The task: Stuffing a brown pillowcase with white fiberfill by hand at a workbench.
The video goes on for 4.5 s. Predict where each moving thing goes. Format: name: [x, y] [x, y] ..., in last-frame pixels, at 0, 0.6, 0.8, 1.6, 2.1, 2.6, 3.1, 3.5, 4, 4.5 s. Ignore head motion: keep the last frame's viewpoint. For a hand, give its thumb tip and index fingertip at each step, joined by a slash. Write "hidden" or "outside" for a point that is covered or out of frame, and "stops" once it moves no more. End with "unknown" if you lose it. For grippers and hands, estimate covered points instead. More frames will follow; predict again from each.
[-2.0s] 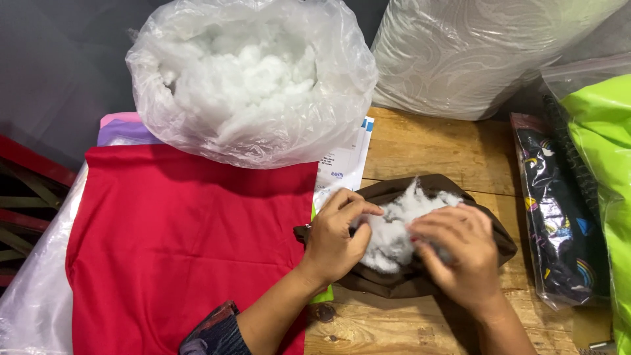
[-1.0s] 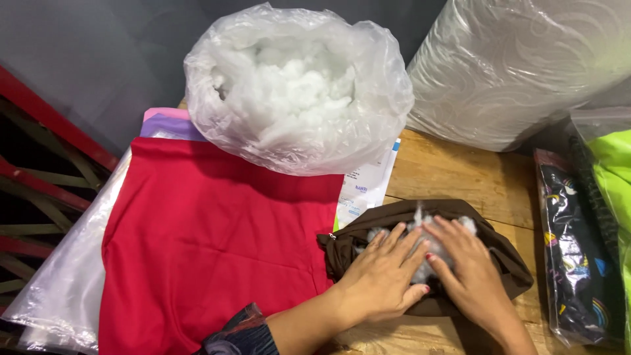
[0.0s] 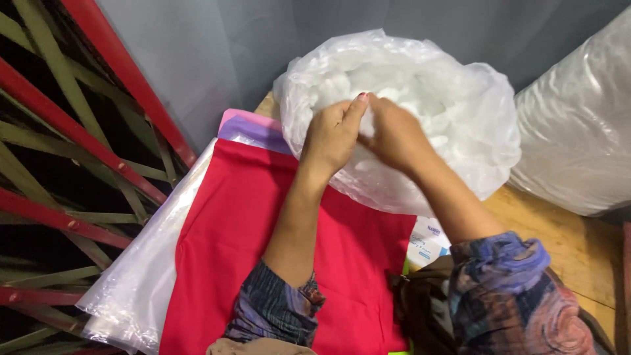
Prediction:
clump of white fiberfill: [368, 118] [566, 125] outside [492, 304] [491, 320] [473, 295] [467, 294] [464, 293] [488, 318] [494, 336]
left hand: [365, 93]/[372, 115] [465, 146]/[450, 149] [487, 181]/[476, 171] [496, 309]/[497, 269] [498, 314]/[504, 296] [466, 272]/[472, 256] [469, 274]/[474, 256] [478, 288]/[484, 270] [492, 311]/[493, 299] [502, 353]/[523, 287]
right hand: [356, 139]/[365, 103] [543, 134]/[606, 100] [622, 221]/outside outside/[550, 307] [546, 317]/[546, 307] [611, 317]/[628, 308] [499, 325]/[505, 316] [468, 329]/[464, 317] [520, 323]/[515, 300] [523, 331]/[523, 314]

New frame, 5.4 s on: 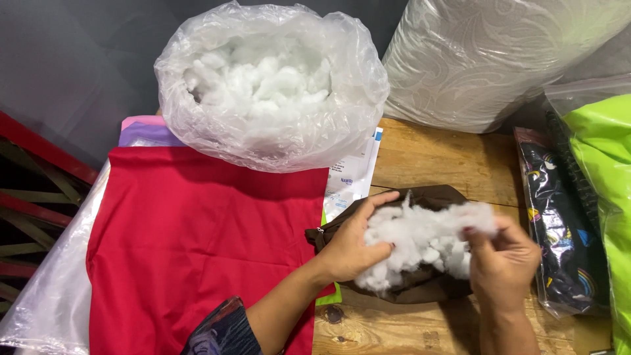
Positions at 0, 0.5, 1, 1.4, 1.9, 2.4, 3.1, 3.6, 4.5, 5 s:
clump of white fiberfill: [404, 240] [370, 233] [378, 246] [373, 236] [378, 226] [395, 231] [403, 225] [395, 254] [395, 250] [393, 241]
left hand: [389, 248]/[398, 197] [369, 226]/[374, 178] [382, 248]/[399, 199] [372, 227]/[383, 190] [377, 219]/[368, 179] [398, 249]/[396, 209] [383, 226]/[369, 210] [382, 269]/[417, 234] [381, 257]/[386, 256] [378, 244]/[386, 205]
right hand: [464, 227]/[468, 222] [434, 248]/[428, 239] [403, 261]/[410, 243] [474, 231]/[493, 224] [413, 250]/[428, 223] [416, 242]/[418, 234] [468, 228]/[478, 224] [437, 229]/[442, 224] [434, 237]/[429, 218] [425, 241]/[423, 212]

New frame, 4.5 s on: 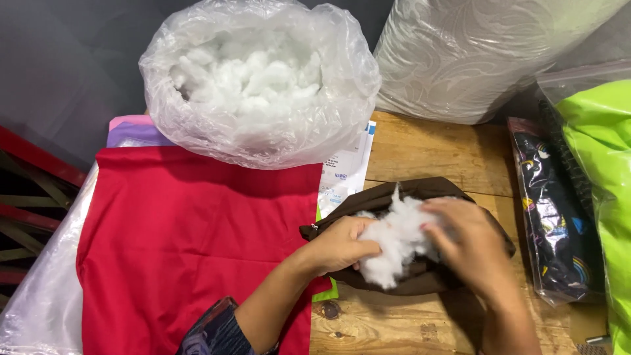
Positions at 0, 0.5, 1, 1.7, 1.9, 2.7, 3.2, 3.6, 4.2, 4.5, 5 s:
clump of white fiberfill: [390, 245] [388, 236] [380, 225] [393, 218] [393, 215] [390, 221] [398, 221] [396, 223] [395, 224] [379, 229] [397, 226]
left hand: [376, 252]/[381, 251] [374, 240]/[381, 200] [370, 228]/[387, 192] [374, 231]/[388, 195] [372, 236]/[391, 194] [386, 231]/[386, 216] [377, 214]/[379, 208] [390, 235]/[393, 212] [382, 221]/[385, 230] [372, 217]/[377, 219] [394, 245]/[394, 210]
right hand: [430, 230]/[424, 211] [421, 235]/[418, 205] [413, 233]/[409, 207] [413, 256]/[428, 232] [387, 247]/[388, 229] [438, 230]/[431, 213] [439, 227]/[440, 225] [430, 230]/[433, 226] [463, 216]/[471, 189] [401, 253]/[407, 243] [408, 241]/[419, 217]

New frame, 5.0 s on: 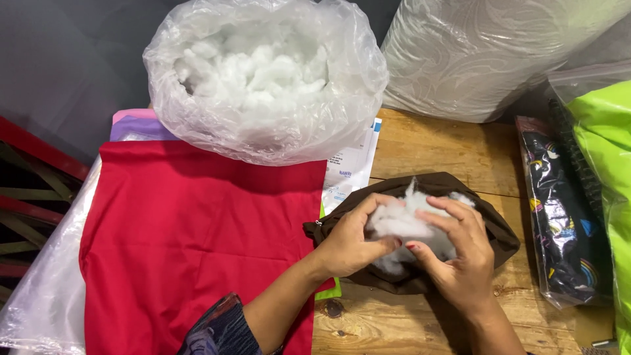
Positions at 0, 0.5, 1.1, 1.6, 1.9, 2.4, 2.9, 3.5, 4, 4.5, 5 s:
clump of white fiberfill: [402, 225] [457, 220] [447, 222] [438, 220] [412, 222] [401, 228] [406, 214] [398, 218] [406, 221] [412, 215] [398, 223]
left hand: [400, 243]/[400, 208] [382, 216]/[395, 218] [379, 218]/[398, 197] [397, 229]/[398, 225] [402, 240]/[408, 202] [402, 237]/[401, 219] [375, 206]/[373, 203] [388, 220]/[369, 208] [394, 232]/[381, 211] [376, 212]/[375, 192] [378, 213]/[377, 189]
right hand: [414, 240]/[426, 215] [485, 223]/[490, 210] [465, 220]/[478, 211] [459, 223]/[471, 221] [409, 250]/[417, 246] [415, 239]/[421, 225] [487, 216]/[485, 221] [442, 237]/[445, 206] [439, 229]/[459, 207] [479, 217]/[506, 205] [423, 236]/[417, 222]

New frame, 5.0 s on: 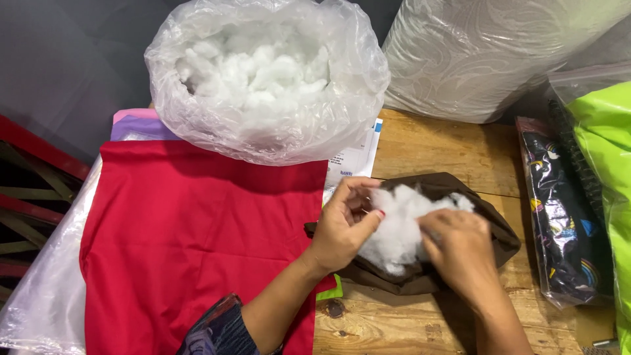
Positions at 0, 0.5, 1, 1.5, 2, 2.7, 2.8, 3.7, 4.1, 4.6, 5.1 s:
clump of white fiberfill: [399, 223] [403, 230] [421, 223] [406, 225] [361, 235] hidden hidden hidden hidden hidden hidden
clump of white fiberfill: hidden hidden hidden hidden hidden hidden hidden [257, 63] [315, 11] [362, 66] [381, 199]
left hand: [379, 213]/[378, 189] [402, 246]/[400, 235] [424, 258]/[416, 230] [402, 250]/[402, 214] [343, 169]/[339, 142] [232, 82]/[233, 76] [237, 74]/[239, 68] [222, 52]/[227, 54] [239, 65]/[228, 61] [298, 68]/[338, 83] [392, 207]/[389, 185]
right hand: [424, 236]/[418, 222] [409, 236]/[401, 209] [435, 226]/[431, 199] [406, 232]/[402, 201] [351, 204]/[345, 160] [280, 63]/[277, 44] [257, 80]/[257, 46] [260, 69]/[255, 52] [309, 13]/outside [361, 71]/[367, 60] [380, 235]/[383, 198]

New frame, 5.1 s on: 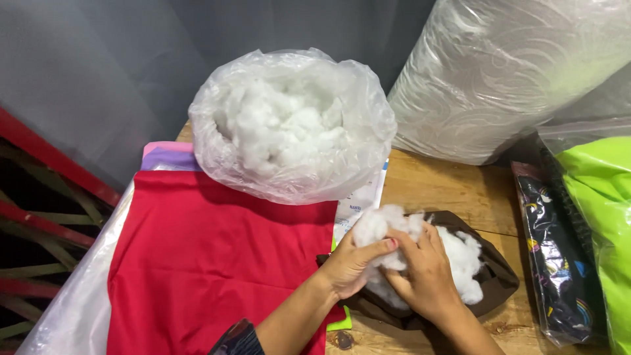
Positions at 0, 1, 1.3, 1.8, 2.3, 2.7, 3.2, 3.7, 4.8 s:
clump of white fiberfill: [386, 234] [389, 249] [379, 241] [379, 254] [386, 269] [394, 265] [366, 242] [384, 254] [388, 255]
left hand: [397, 242]/[394, 221] [376, 245]/[369, 238] [371, 240]/[363, 226] [378, 255]/[367, 240] [391, 276]/[393, 258] [400, 274]/[408, 245] [369, 239]/[382, 214] [385, 256]/[392, 232] [389, 255]/[385, 243]
right hand: [386, 267]/[389, 233] [490, 239]/[504, 236] [526, 234]/[543, 231] [469, 252]/[459, 250] [453, 284]/[448, 281] [440, 270]/[429, 245] [395, 294]/[396, 272] [443, 270]/[432, 244] [421, 276]/[414, 243]

